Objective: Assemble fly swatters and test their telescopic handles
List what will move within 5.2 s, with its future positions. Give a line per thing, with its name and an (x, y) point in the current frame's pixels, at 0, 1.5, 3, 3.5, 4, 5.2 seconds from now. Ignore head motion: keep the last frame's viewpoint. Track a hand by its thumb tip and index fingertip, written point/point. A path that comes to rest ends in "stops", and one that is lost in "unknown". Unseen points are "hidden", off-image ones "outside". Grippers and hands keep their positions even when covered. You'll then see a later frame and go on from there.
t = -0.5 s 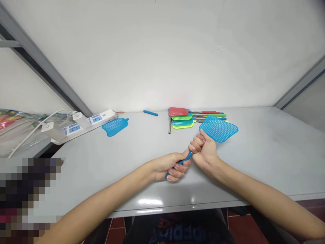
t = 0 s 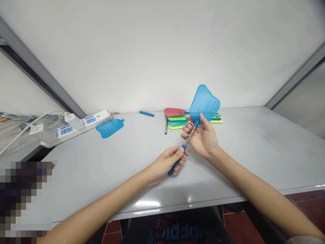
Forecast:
blue telescopic fly swatter: (194, 128) (196, 140) (190, 148) (197, 139) (196, 143) (167, 125)
left hand: (184, 149)/(188, 156) (186, 151)/(183, 165) (183, 162)/(182, 164) (171, 142)/(182, 161) (174, 145)/(181, 164) (176, 144)/(180, 138)
right hand: (203, 114)/(191, 118) (199, 124)/(203, 139) (190, 134)/(196, 145) (199, 125)/(202, 139) (197, 129)/(202, 142) (181, 129)/(168, 131)

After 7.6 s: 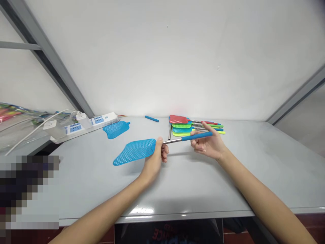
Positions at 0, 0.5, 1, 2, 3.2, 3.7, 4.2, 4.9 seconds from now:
blue telescopic fly swatter: (165, 142) (167, 145) (174, 154) (175, 153) (174, 151) (175, 150) stops
left hand: (162, 140)/(168, 153) (168, 144)/(170, 159) (173, 151)/(178, 169) (173, 150)/(174, 164) (173, 148)/(171, 162) (174, 147)/(172, 159) (174, 148)/(173, 162) (173, 146)/(174, 158)
right hand: (204, 124)/(192, 134) (189, 137)/(181, 137) (176, 153)/(179, 160) (176, 152)/(180, 158) (177, 149)/(184, 156) (180, 148)/(187, 154) (180, 148)/(188, 154) (179, 146)/(181, 158)

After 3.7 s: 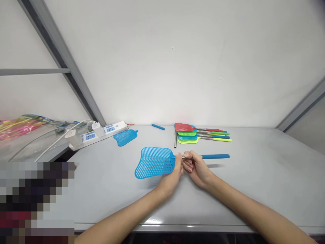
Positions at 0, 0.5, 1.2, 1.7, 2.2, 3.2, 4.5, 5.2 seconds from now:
left hand: (180, 155)/(178, 167) (181, 156)/(179, 170) (180, 154)/(181, 166) (182, 153)/(186, 163) (173, 151)/(182, 149) (174, 150)/(184, 165) (175, 149)/(184, 155) (173, 147)/(182, 151)
right hand: (186, 156)/(193, 162) (186, 155)/(194, 162) (185, 154)/(188, 166) (186, 152)/(180, 154) (185, 154)/(186, 164) (184, 154)/(182, 160) (185, 155)/(189, 164) (186, 153)/(191, 163)

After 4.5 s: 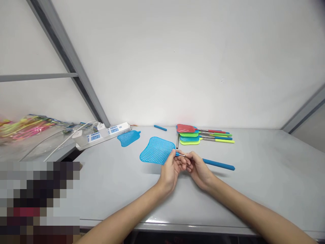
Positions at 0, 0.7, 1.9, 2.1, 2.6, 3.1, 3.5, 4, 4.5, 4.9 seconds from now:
blue telescopic fly swatter: (184, 156) (185, 155) (184, 152) (184, 152) (184, 152) (184, 151) (184, 151) (185, 150) stops
left hand: (177, 149)/(186, 156) (175, 148)/(183, 152) (173, 146)/(182, 150) (173, 145)/(181, 149) (173, 145)/(180, 149) (172, 144)/(180, 148) (171, 144)/(180, 147) (171, 144)/(179, 147) (169, 142)/(177, 146) (167, 140)/(175, 144)
right hand: (187, 155)/(191, 164) (188, 154)/(193, 164) (189, 151)/(194, 161) (188, 151)/(194, 161) (189, 151)/(195, 161) (189, 150)/(195, 160) (190, 150)/(196, 159) (190, 150)/(197, 159) (191, 149)/(198, 157) (191, 148)/(199, 156)

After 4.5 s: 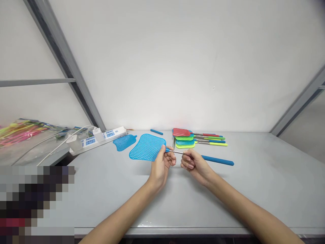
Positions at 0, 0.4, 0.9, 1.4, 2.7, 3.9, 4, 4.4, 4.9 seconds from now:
blue telescopic fly swatter: (179, 153) (178, 152) (177, 152) (176, 153) (168, 160) (167, 168) stops
left hand: (164, 145)/(172, 149) (163, 144)/(170, 148) (161, 144)/(167, 147) (156, 145)/(163, 148) (176, 157)/(178, 170) (179, 161)/(183, 179) (178, 160)/(181, 179) (179, 161)/(178, 177) (178, 161)/(178, 176)
right hand: (185, 152)/(192, 160) (186, 152)/(193, 160) (186, 151)/(194, 159) (185, 153)/(183, 164) (182, 158)/(182, 172) (180, 163)/(186, 180) stops

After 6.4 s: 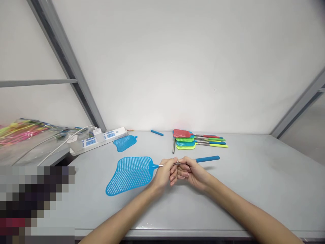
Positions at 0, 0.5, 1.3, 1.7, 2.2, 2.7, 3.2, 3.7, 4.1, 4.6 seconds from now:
blue telescopic fly swatter: (164, 165) (163, 161) (162, 156) (162, 153) (163, 151) (163, 150) (162, 151) (156, 158) stops
left hand: (178, 157)/(173, 172) (177, 154)/(171, 168) (172, 150)/(166, 164) (170, 148)/(164, 161) (169, 146)/(160, 157) (167, 144)/(160, 156) (165, 146)/(159, 158) (180, 156)/(176, 173) (178, 155)/(181, 172) (177, 155)/(176, 170)
right hand: (180, 161)/(190, 169) (183, 156)/(193, 163) (187, 152)/(197, 157) (188, 150)/(198, 156) (190, 148)/(200, 154) (190, 147)/(201, 153) (187, 151)/(193, 160) (180, 160)/(185, 173) (180, 158)/(186, 172) (182, 158)/(186, 171)

